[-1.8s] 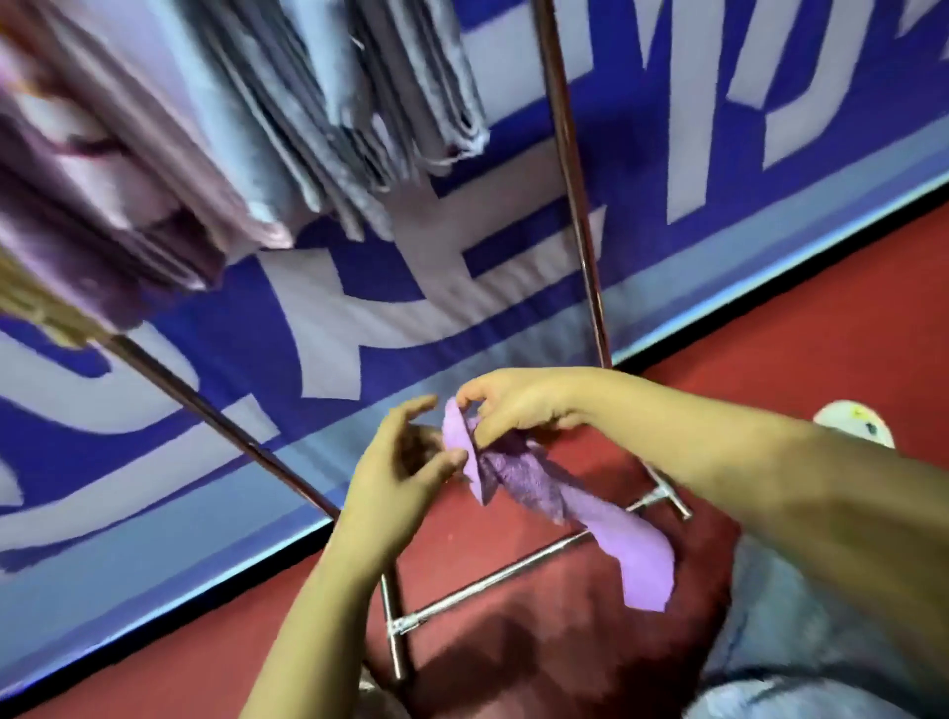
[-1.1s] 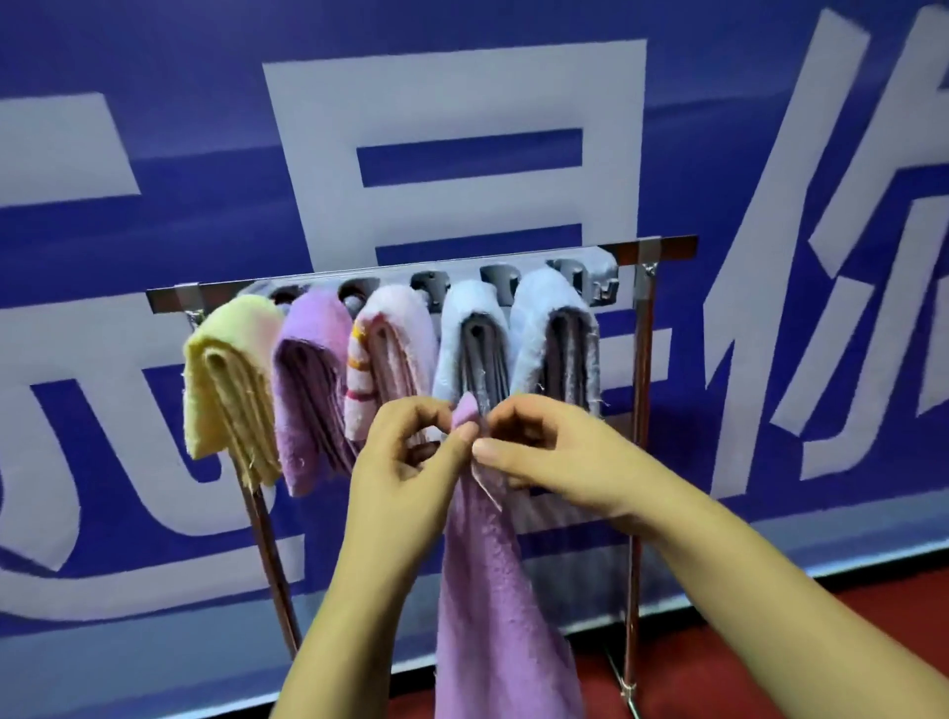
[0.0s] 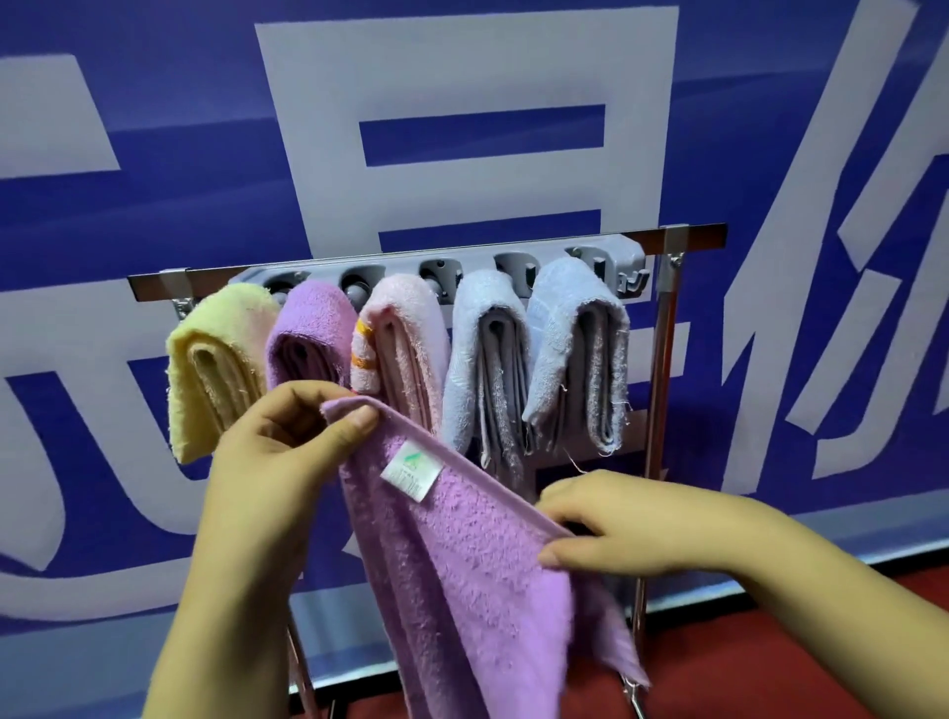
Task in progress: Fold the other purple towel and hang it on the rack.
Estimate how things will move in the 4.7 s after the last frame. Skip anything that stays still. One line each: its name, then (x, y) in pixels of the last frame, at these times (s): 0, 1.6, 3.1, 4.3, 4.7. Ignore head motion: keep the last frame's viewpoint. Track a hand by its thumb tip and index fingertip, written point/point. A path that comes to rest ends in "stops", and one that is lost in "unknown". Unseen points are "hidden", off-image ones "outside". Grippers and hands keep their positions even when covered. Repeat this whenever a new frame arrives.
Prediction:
purple terry towel: (477, 586) (523, 575) (532, 599) (507, 594) (511, 608)
left hand: (370, 414)/(363, 404) (362, 425)/(368, 422) (525, 554)/(507, 514) (387, 470)/(377, 467) (412, 463)/(403, 481)
right hand: (532, 554)/(544, 547) (647, 412)/(614, 382) (544, 421)/(527, 417) (594, 428)/(566, 424) (556, 437)/(552, 440)

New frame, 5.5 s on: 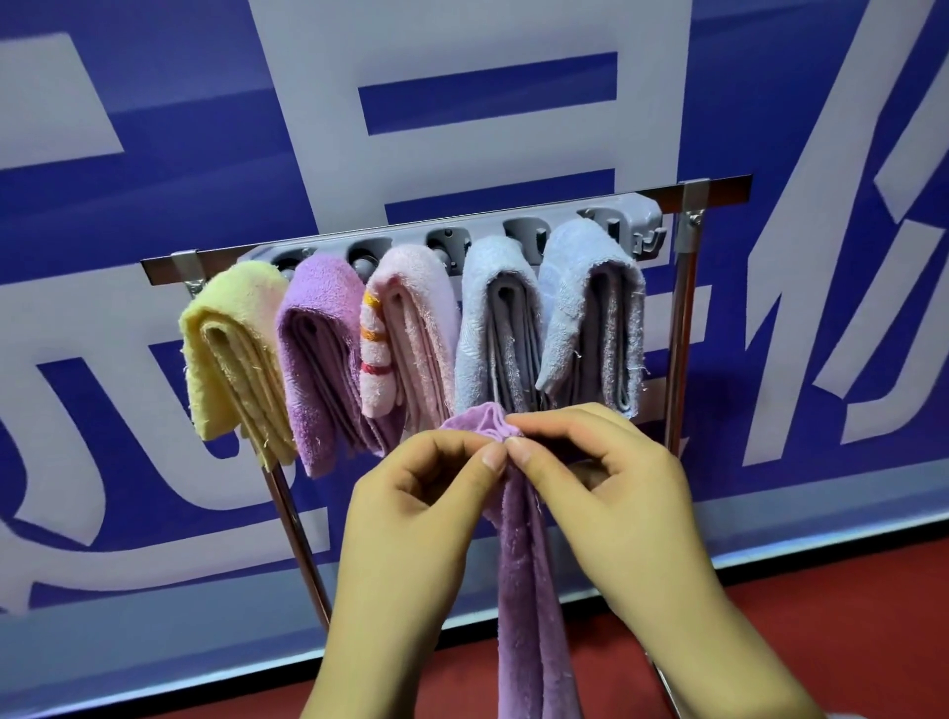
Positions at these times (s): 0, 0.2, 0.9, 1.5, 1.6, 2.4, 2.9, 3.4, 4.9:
purple terry towel: (525, 593) (534, 591) (541, 580) (549, 594) (549, 594) (539, 583) (539, 578) (539, 585) (511, 527)
left hand: (500, 448)/(512, 448) (500, 451)/(511, 443) (479, 464)/(488, 443) (464, 514)/(483, 528) (482, 503)/(479, 528) (453, 512)/(484, 527) (476, 466)/(439, 439) (559, 457)/(538, 417) (460, 294)/(474, 273)
right hand: (513, 441)/(496, 422) (505, 454)/(491, 417) (543, 450)/(533, 414) (547, 467)/(532, 437) (544, 469)/(529, 439) (552, 458)/(538, 430) (566, 437)/(550, 402) (527, 446)/(550, 417) (566, 557)/(554, 555)

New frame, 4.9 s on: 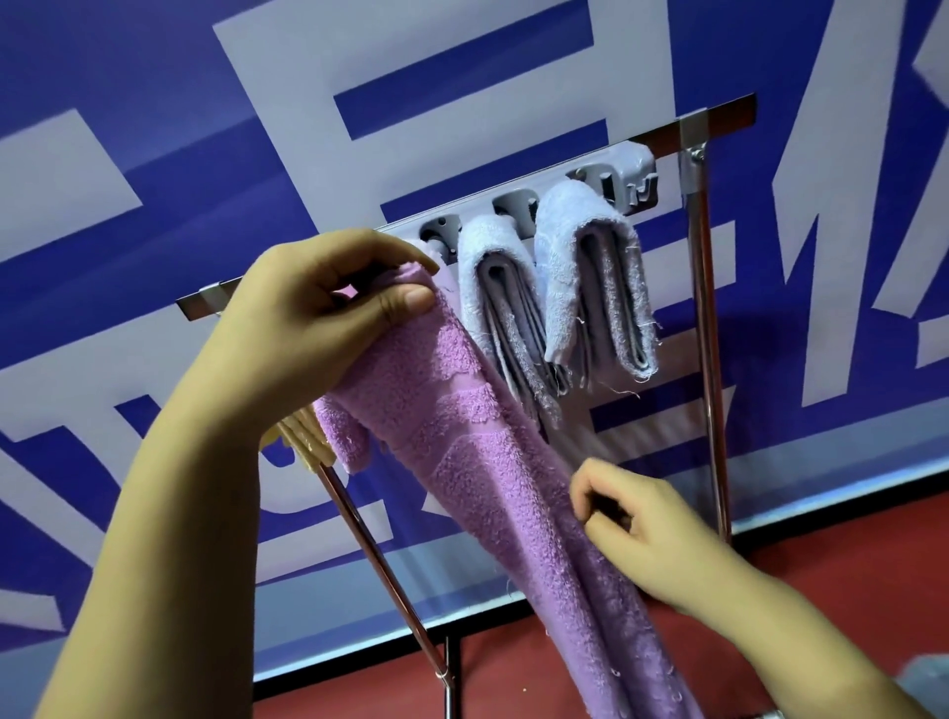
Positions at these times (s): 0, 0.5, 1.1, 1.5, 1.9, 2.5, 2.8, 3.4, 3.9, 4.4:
purple terry towel: (512, 497) (515, 498) (503, 498) (495, 505) (482, 515) (562, 609) (556, 606) (548, 584) (559, 589) (547, 597)
left hand: (431, 283)/(441, 261) (426, 277)/(432, 256) (402, 273)/(411, 250) (397, 275)/(405, 256) (416, 289)/(420, 274) (507, 460)/(508, 467) (500, 509)/(516, 459) (501, 506)/(472, 435) (512, 490)/(487, 451) (516, 513)/(453, 404)
right hand: (591, 520)/(575, 519) (575, 525)/(544, 522) (551, 543)/(565, 535) (566, 529)/(571, 526) (571, 586)/(503, 592) (588, 505)/(546, 477) (566, 476)/(526, 440) (555, 462)/(514, 417) (564, 463)/(518, 443) (586, 424)/(544, 415)

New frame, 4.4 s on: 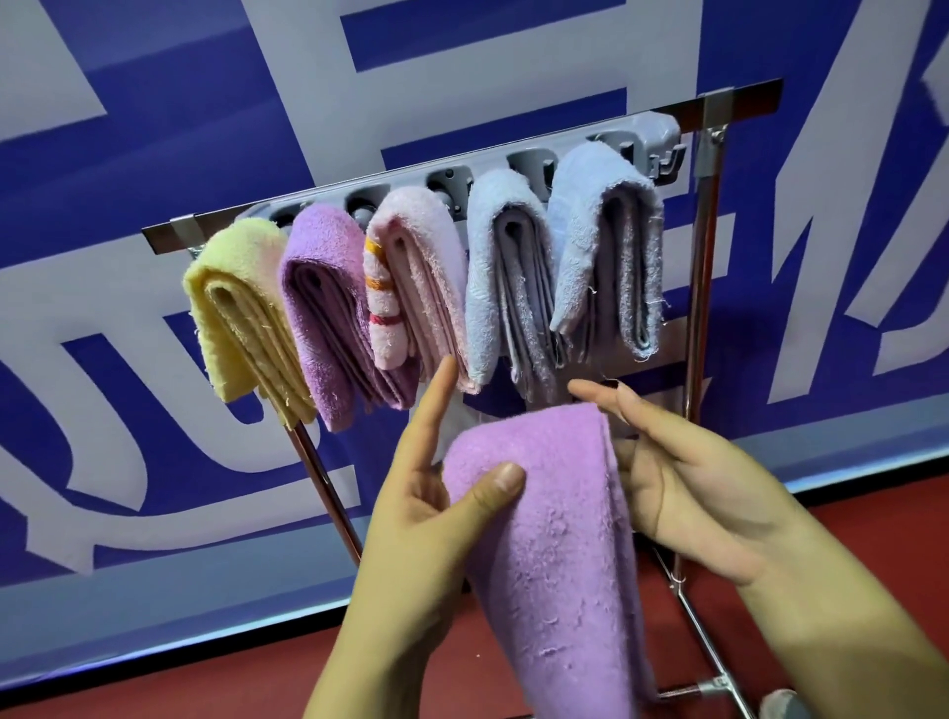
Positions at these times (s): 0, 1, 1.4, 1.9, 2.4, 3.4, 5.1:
purple terry towel: (552, 563) (573, 558) (574, 562) (544, 539) (532, 528) (555, 491) (812, 259)
left hand: (525, 478)/(465, 360) (558, 490)/(515, 379) (556, 473)/(520, 400) (527, 448)/(485, 377) (469, 386)/(439, 315) (498, 364)/(443, 287) (696, 131)/(736, 118)
right hand: (608, 391)/(553, 382) (581, 482)/(552, 443) (575, 448)/(580, 429) (562, 441)/(549, 362) (533, 368)/(509, 274) (561, 354)/(588, 219) outside/(746, 21)

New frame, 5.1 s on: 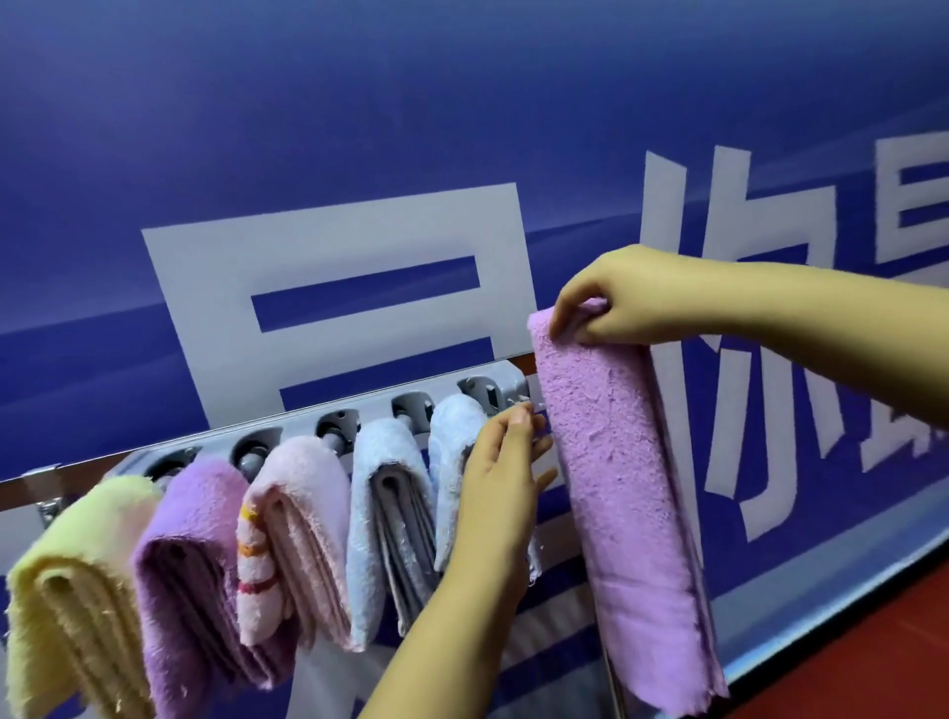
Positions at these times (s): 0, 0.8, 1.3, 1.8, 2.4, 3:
purple terry towel: (626, 504) (564, 465) (567, 472) (524, 419) (556, 422) (548, 480)
right hand: (578, 331)/(542, 339) (479, 327)/(451, 330) (491, 351)/(465, 351) (492, 306)/(462, 301) (638, 358)/(618, 345) (581, 504)/(561, 492)

